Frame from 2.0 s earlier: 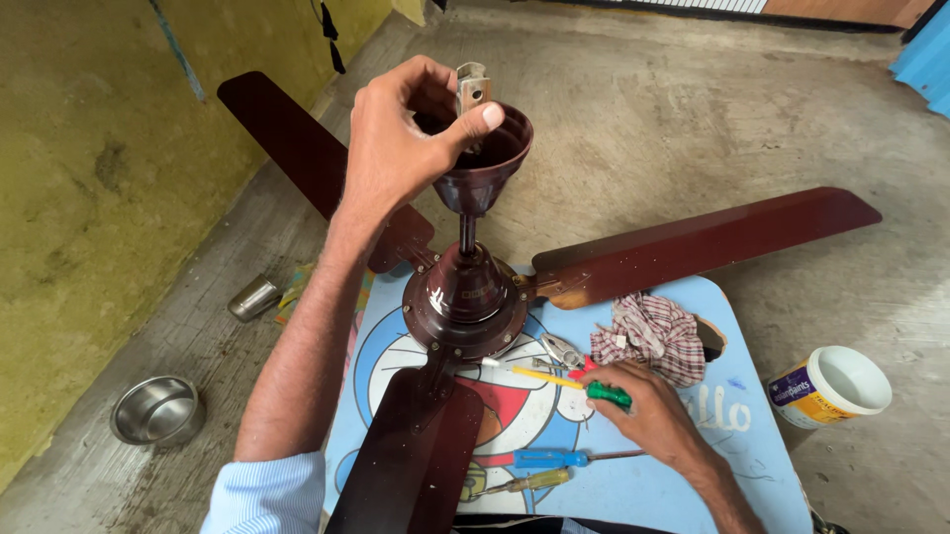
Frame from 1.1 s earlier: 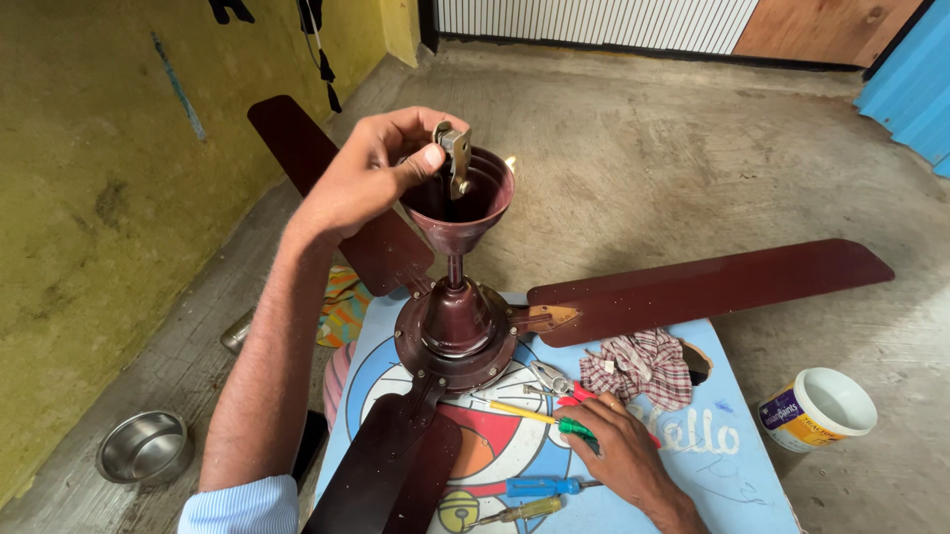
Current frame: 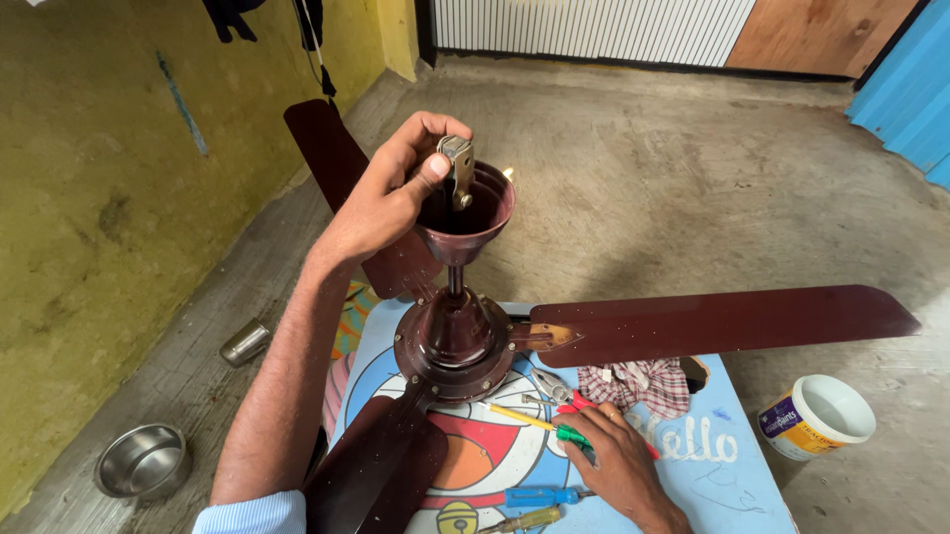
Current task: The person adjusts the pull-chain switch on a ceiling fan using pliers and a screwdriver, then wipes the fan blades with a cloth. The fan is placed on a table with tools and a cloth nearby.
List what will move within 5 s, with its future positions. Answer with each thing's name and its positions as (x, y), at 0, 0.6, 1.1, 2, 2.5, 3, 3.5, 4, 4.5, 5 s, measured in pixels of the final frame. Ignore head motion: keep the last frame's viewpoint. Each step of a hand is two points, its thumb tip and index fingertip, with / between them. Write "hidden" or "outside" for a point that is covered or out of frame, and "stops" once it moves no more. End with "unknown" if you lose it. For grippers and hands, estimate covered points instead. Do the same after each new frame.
maroon ceiling fan: (454, 331) (453, 334) (452, 333) (452, 330) (452, 327) (445, 330) (441, 329) stops
green-handled screwdriver with yellow shaft: (552, 427) (551, 429) (549, 429) (552, 427) (548, 424) (554, 407) (498, 418) (500, 426) stops
long metal bolt: hidden hidden hidden hidden hidden hidden hidden hidden (533, 351) (480, 170)
left hand: (450, 156)/(465, 136) (444, 152)/(456, 133) (456, 162)/(468, 134) (450, 157)/(463, 147) (449, 157)/(459, 145) (459, 171)/(468, 157) (459, 164)/(469, 173) (462, 164)/(473, 145) (452, 161)/(463, 144) (450, 169)/(461, 150)
right hand: (562, 446)/(560, 422) (562, 449)/(557, 421) (561, 448)/(557, 421) (563, 446)/(558, 416) (566, 443)/(561, 420) (600, 437)/(593, 408) (542, 454)/(539, 432) (514, 393)/(528, 391) (563, 377)/(553, 366) (513, 193)/(501, 180)

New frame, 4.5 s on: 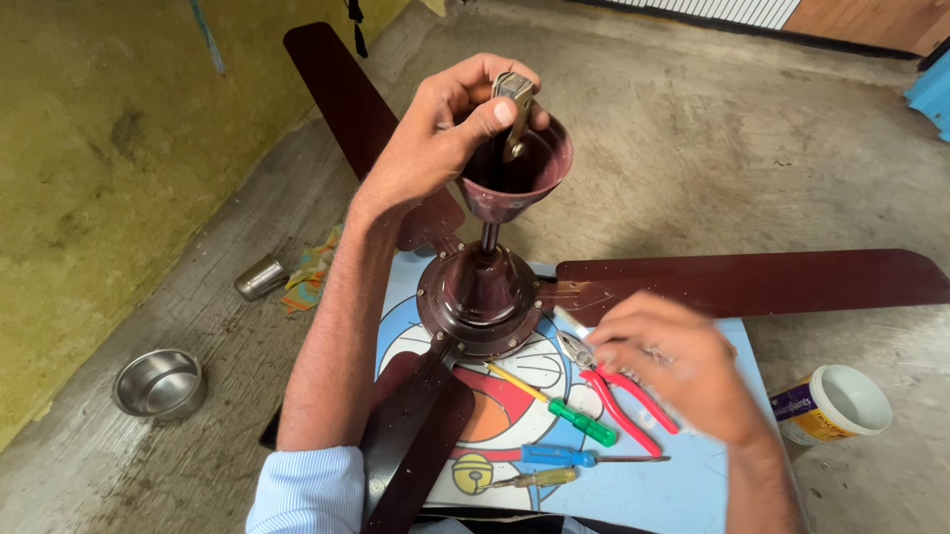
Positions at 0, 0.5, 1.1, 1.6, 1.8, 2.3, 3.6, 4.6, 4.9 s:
long metal bolt: (576, 325) (550, 119) (552, 113) (545, 121) (562, 117) (552, 130) (547, 139) (522, 131) (535, 133)
left hand: (519, 106)/(530, 88) (515, 115)/(527, 94) (512, 107)/(524, 91) (518, 107)/(529, 96) (516, 102)/(530, 97) (520, 105)/(535, 99) (493, 122)/(512, 103) (503, 112)/(510, 101) (529, 126)/(537, 116)
right hand: (606, 354)/(597, 343) (585, 149)/(573, 133) (589, 121)/(574, 110) (578, 149)/(569, 130) (601, 121)/(583, 115) (574, 163)/(567, 148) (568, 185)/(565, 147) (543, 170)/(531, 144) (553, 153)/(539, 131)

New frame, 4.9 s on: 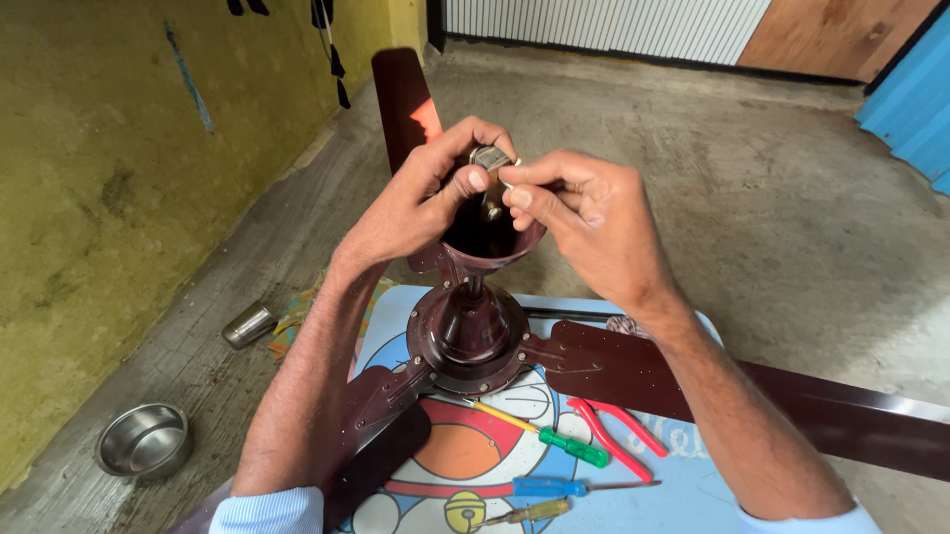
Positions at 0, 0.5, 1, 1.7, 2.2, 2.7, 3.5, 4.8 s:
maroon ceiling fan: (469, 325) (471, 331) (473, 328) (490, 316) (486, 325) (480, 330) (468, 327) (476, 324)
long metal bolt: (502, 177) (489, 158) (483, 169) (487, 167) (491, 165) (512, 167) (513, 158) (508, 172)
left hand: (495, 171)/(503, 161) (506, 161)/(498, 141) (515, 158)/(459, 161) (474, 181)/(471, 193) (481, 181)/(488, 133) (511, 185)/(488, 142) (518, 183)/(478, 146) (488, 171)/(473, 167)
right hand: (519, 193)/(505, 174) (525, 165)/(524, 159) (519, 160)/(509, 138) (523, 442)/(504, 431) (512, 441)/(517, 437) (536, 193)/(534, 176) (530, 177)/(531, 160) (522, 183)/(524, 169)

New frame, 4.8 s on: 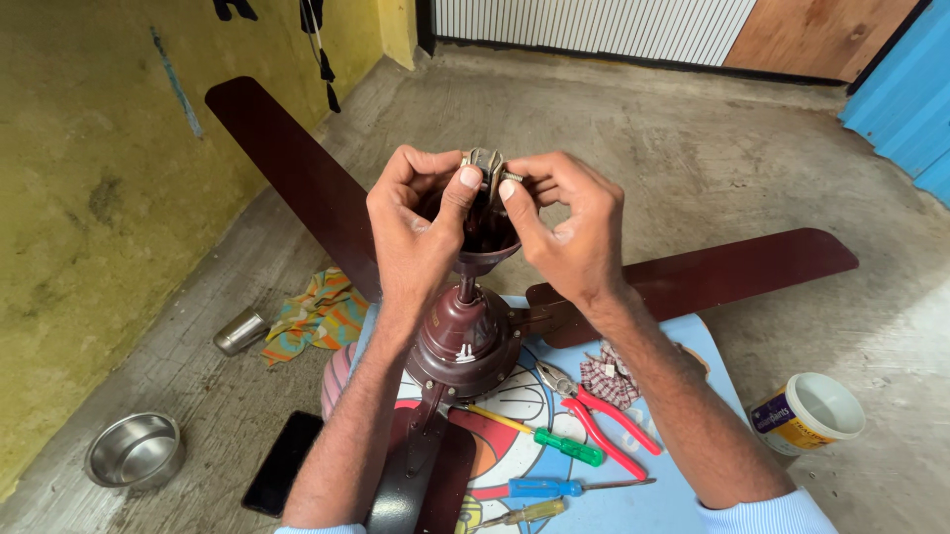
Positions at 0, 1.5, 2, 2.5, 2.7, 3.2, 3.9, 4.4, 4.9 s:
red-handled pliers: (588, 406) (588, 406) (582, 396) (606, 380) (603, 374) (600, 382) stops
long metal bolt: (494, 172) (451, 148) hidden hidden hidden (466, 137) stops
left hand: (474, 171)/(459, 168) (419, 164)/(439, 143) unknown
right hand: (508, 183)/(510, 169) (549, 274)/(548, 278) (569, 395)/(560, 381) (607, 402)/(602, 351) (608, 393)/(599, 360) (587, 414)/(581, 402) (576, 402)/(578, 400) (617, 374)/(605, 366) (611, 380)/(602, 371)

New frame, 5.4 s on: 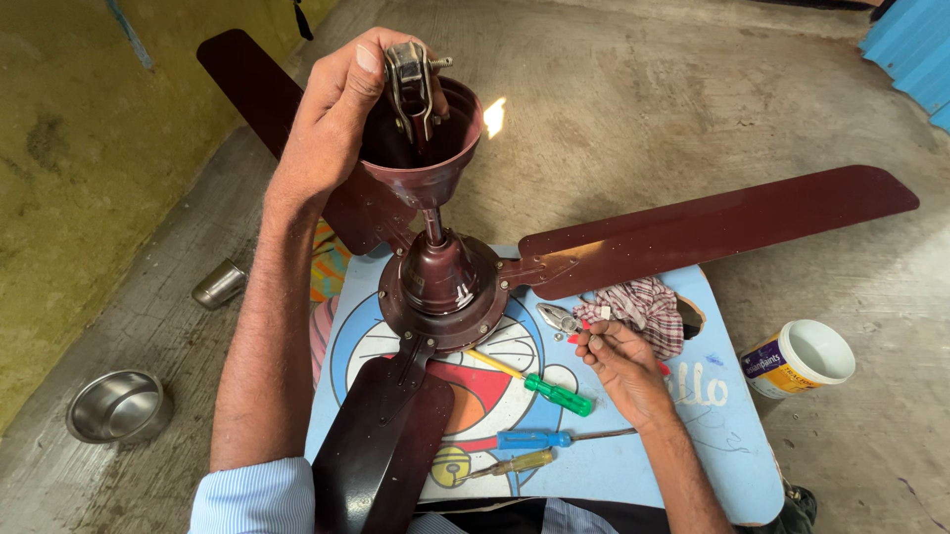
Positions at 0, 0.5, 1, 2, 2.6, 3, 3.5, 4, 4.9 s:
maroon ceiling fan: (441, 277) (440, 277) (445, 276) (422, 282) (418, 284) (417, 286) (416, 289) (410, 291) (407, 288)
long metal bolt: (425, 65) (423, 63) (429, 60) (420, 64) (426, 60) (421, 61) (426, 66) (434, 72) (454, 64)
small metal nut: hidden hidden hidden hidden (483, 50) (450, 57) (455, 66) (471, 73) (478, 66)
left hand: (369, 56)/(428, 67) (368, 56)/(425, 68) (371, 59)/(425, 70) (370, 48)/(421, 67) (385, 52)/(426, 64) (377, 52)/(421, 65) (384, 55)/(425, 71) (396, 56)/(428, 80) (416, 48)/(441, 81)
right hand: (595, 342)/(590, 330) (594, 342)/(590, 327) (577, 347)/(573, 337) (546, 336)/(548, 332) (498, 59)/(489, 47) (466, 67)/(466, 60) (466, 59)/(462, 65) (461, 22)/(460, 75) outside

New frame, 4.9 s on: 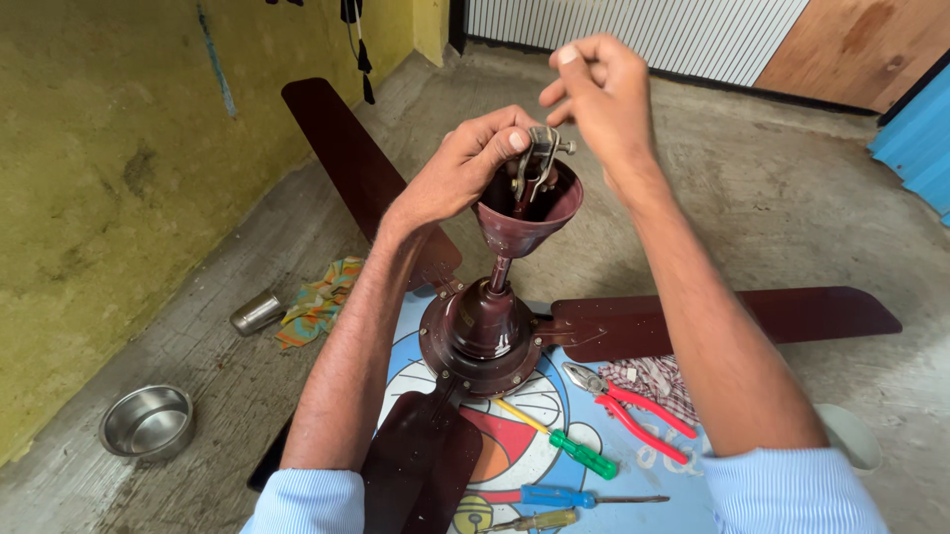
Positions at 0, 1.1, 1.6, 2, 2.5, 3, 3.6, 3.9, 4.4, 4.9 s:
small metal nut: (570, 147) (561, 146) (559, 149) (550, 146) (549, 147) (553, 143) hidden hidden hidden (550, 142)
left hand: (525, 130)/(534, 155) (515, 130)/(525, 156) (519, 133)/(531, 159) (512, 133)/(524, 159) (514, 135)/(535, 144) (519, 134)/(521, 147) (531, 133)/(522, 143) (556, 152)/(529, 142) (545, 142)/(537, 135) (540, 151)/(540, 141)
right hand: (560, 65)/(554, 69) (568, 122)/(542, 109) (584, 102)/(550, 107) (561, 134)/(546, 110) (562, 137)/(550, 127) (570, 124)/(556, 153) (565, 116)/(560, 156) (610, 276)/(613, 291) (635, 431)/(631, 396) (626, 433)/(630, 415)

